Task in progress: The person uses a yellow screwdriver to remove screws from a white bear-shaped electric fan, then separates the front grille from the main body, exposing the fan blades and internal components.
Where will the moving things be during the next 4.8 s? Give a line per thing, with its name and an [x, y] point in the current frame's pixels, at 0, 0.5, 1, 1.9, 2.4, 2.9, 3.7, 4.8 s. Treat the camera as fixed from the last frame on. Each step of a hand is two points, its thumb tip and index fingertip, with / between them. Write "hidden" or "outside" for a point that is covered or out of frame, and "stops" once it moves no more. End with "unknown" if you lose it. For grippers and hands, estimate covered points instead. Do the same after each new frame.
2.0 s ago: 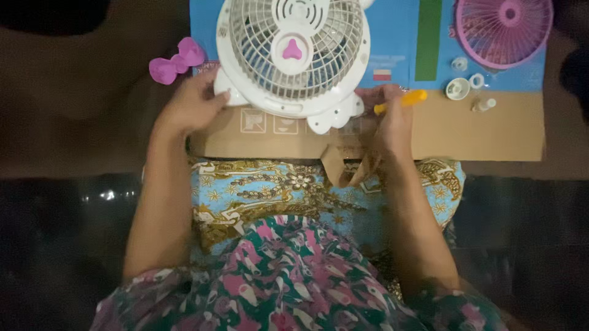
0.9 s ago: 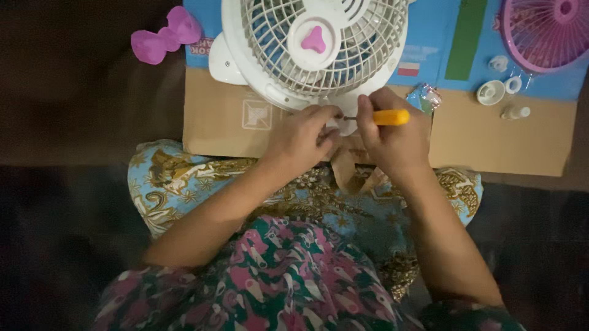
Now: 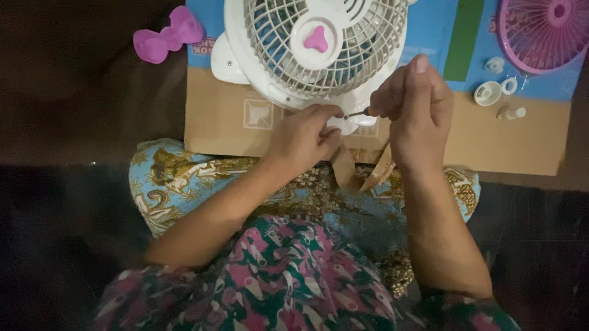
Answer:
yellow screwdriver: [367, 111] [357, 115] [360, 118] [359, 111] [400, 119] [366, 111] [364, 98] [393, 108]
white fan body with cage and blades: [316, 33] [316, 33] [316, 33] [316, 33] [316, 33] [316, 33] [324, 31] [330, 16]
left hand: [339, 134]/[340, 113] [339, 133]/[338, 113] [338, 134]/[339, 114] [336, 136]/[329, 119] [311, 105]/[304, 87] [306, 89]/[273, 44] [302, 82]/[270, 36] [307, 51]/outside
right hand: [425, 63]/[397, 106] [401, 75]/[374, 104] [425, 83]/[384, 123] [371, 71]/[387, 88] [428, 113]/[434, 125] [381, 120]/[380, 128] [370, 104]/[358, 126] [340, 120]/[380, 88]

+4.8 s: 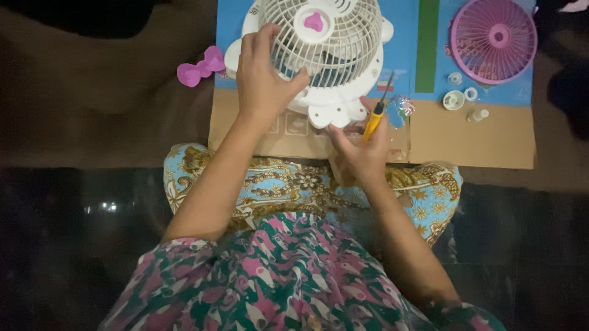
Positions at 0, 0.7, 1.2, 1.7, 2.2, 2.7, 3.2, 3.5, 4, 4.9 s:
yellow screwdriver: [375, 117] [382, 113] [388, 118] [389, 114] [402, 47] [408, 39] [414, 32] [406, 53] [412, 57] [390, 72]
white fan body with cage and blades: [316, 41] [315, 36] [317, 37] [309, 31] outside outside outside outside outside [337, 14]
white spoked front ring with ears: hidden hidden [294, 79] [294, 79] [294, 79] [299, 36] [296, 33] [291, 29] [292, 51] [302, 71]
left hand: [301, 71]/[276, 28] [322, 134]/[310, 112] [309, 122]/[309, 109] [278, 60]/[294, 54] outside [352, 79]/[329, 85] [355, 108]/[319, 96] [365, 99]/[321, 89] [341, 131]/[302, 113] [341, 135]/[302, 123]
right hand: [331, 129]/[364, 102] [334, 121]/[368, 97] [338, 124]/[372, 98] [348, 125]/[379, 88] [378, 53]/[415, 12] [410, 21]/[422, 15] [393, 38]/[431, 3] [393, 53]/[426, 20] [399, 59]/[419, 38] [383, 57]/[400, 32]

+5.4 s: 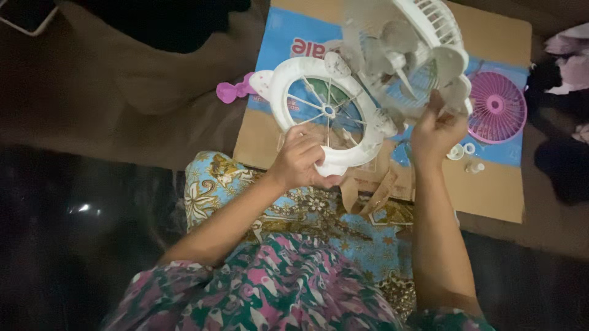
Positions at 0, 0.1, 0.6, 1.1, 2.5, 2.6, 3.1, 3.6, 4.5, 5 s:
yellow screwdriver: [442, 118] [450, 119] [468, 127] [487, 137] [506, 133] [514, 125] [523, 126] [524, 121] [523, 111] [494, 87]
white fan body with cage and blades: [405, 57] [411, 56] [427, 55] [443, 60] [465, 62] [470, 55] [480, 55] [473, 56] [470, 50] [431, 40]
left hand: [339, 177]/[313, 165] [338, 186]/[317, 168] [339, 165]/[321, 158] [339, 50]/[343, 44] [336, 48]/[340, 48] [332, 49]/[329, 49] [363, 71]/[360, 68] [369, 58]/[369, 61] [317, 82]/[307, 85] [300, 139]/[297, 135]
right hand: [434, 96]/[441, 90] [440, 97]/[452, 92] [459, 97]/[473, 93] [472, 112]/[490, 108] [490, 112]/[513, 108] [501, 102]/[521, 99] [512, 104]/[530, 101] [513, 99]/[532, 94] [512, 90]/[537, 85] [481, 67]/[490, 68]

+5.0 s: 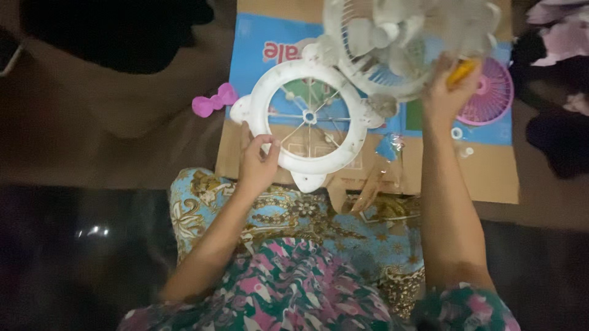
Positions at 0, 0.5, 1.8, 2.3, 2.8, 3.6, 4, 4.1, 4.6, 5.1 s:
yellow screwdriver: [461, 72] [471, 28] [534, 150] [561, 170] [547, 160] [385, 144] [384, 144] [389, 143] [411, 80] [423, 46]
white fan body with cage and blades: [396, 32] [387, 22] [393, 30] stops
white spoked front ring with ears: [310, 118] [310, 118] [310, 118] [310, 118] [310, 118] [311, 115] [315, 109] [316, 106] [322, 59] [334, 44]
pink plastic bow: [214, 100] [214, 100] [214, 100] [214, 100] [214, 100] [214, 100] [214, 100] [214, 100] [214, 100] [228, 92]
left hand: [278, 143]/[275, 138] [279, 154]/[275, 154] [380, 127]/[380, 126] [467, 135]/[469, 126] [454, 133]/[458, 121] [245, 116]/[243, 104] [246, 109]/[250, 101] [244, 106]/[249, 100] [219, 23]/[238, 52] [225, 94]/[222, 86]
right hand: [446, 54]/[455, 54] [448, 24]/[457, 13] [533, 141]/[509, 136] [577, 169]/[549, 157] [561, 160]/[532, 149] [367, 152]/[368, 142] [369, 153]/[371, 134] [371, 150]/[375, 131] [380, 85]/[391, 81] [398, 52]/[402, 54]

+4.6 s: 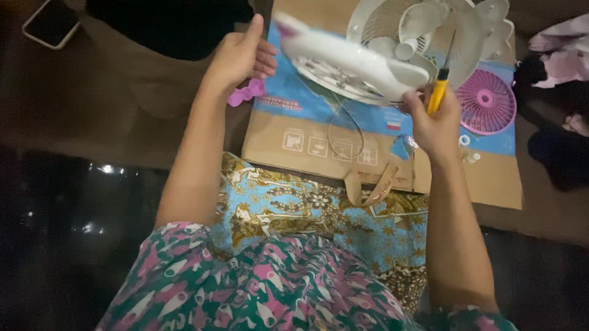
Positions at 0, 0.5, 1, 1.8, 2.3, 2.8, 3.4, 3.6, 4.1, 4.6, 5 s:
yellow screwdriver: [439, 90] [449, 58] [454, 55] [402, 104] [399, 126] [402, 119] [503, 99] [507, 81] [554, 58] [540, 76] [498, 122]
white fan body with cage and blades: [416, 41] [416, 41] [416, 41] [416, 41] [416, 41] [416, 41] [416, 41] [427, 50] [430, 48] [430, 53] [419, 56]
white spoked front ring with ears: [348, 64] [358, 51] [354, 46] [315, 99] [320, 111] [313, 108] [325, 116] stops
pink plastic bow: [246, 93] [251, 90] [296, 97] [351, 111] [403, 125] [409, 123] [462, 146] stops
left hand: [258, 24]/[270, 53] [247, 93]/[244, 84] [302, 109]/[285, 96] [324, 142]/[330, 134] [301, 143]/[308, 143] [293, 146]/[301, 146] [301, 152]/[305, 153] [303, 153]/[306, 153] [322, 151]/[316, 176] [454, 86]/[452, 78] [436, 112]/[440, 100]
right hand: [408, 93]/[419, 90] [425, 63]/[428, 65] [427, 60]/[431, 60] [379, 105]/[390, 111] [387, 128]/[389, 129] [377, 133]/[399, 129] [470, 91]/[496, 89] [474, 77]/[493, 75] [514, 56]/[538, 53] [498, 74]/[517, 79] [464, 110]/[477, 124]

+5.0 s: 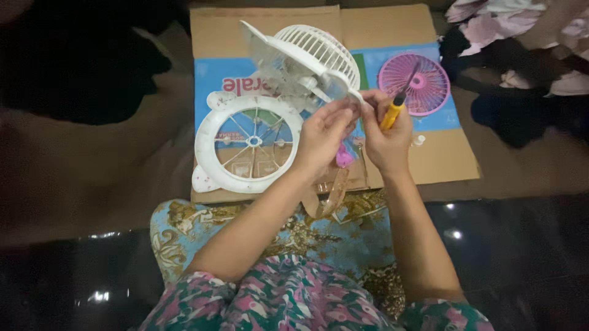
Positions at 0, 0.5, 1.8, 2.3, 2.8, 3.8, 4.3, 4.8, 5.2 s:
yellow screwdriver: [395, 109] [365, 143] [356, 110] [340, 104] [334, 103] [408, 100] [350, 97] [287, 125] [286, 127]
white fan body with cage and blades: [308, 69] [274, 93] [277, 95] [274, 94] [294, 95] [299, 96] [263, 108] [221, 125] [189, 119]
left hand: [346, 111]/[350, 99] [314, 134]/[325, 132] [320, 139]/[323, 130] [320, 143]/[324, 133] [320, 142]/[324, 134] [315, 141]/[319, 132] [320, 148]/[322, 140] [220, 97]/[227, 94] [233, 109]/[241, 101]
right hand: [365, 106]/[378, 115] [337, 141]/[351, 147] [331, 130]/[330, 122] [328, 131]/[332, 122] [330, 134]/[331, 118] [397, 123]/[403, 107] [327, 122]/[331, 106] [283, 156]/[277, 123] [278, 155]/[280, 130]

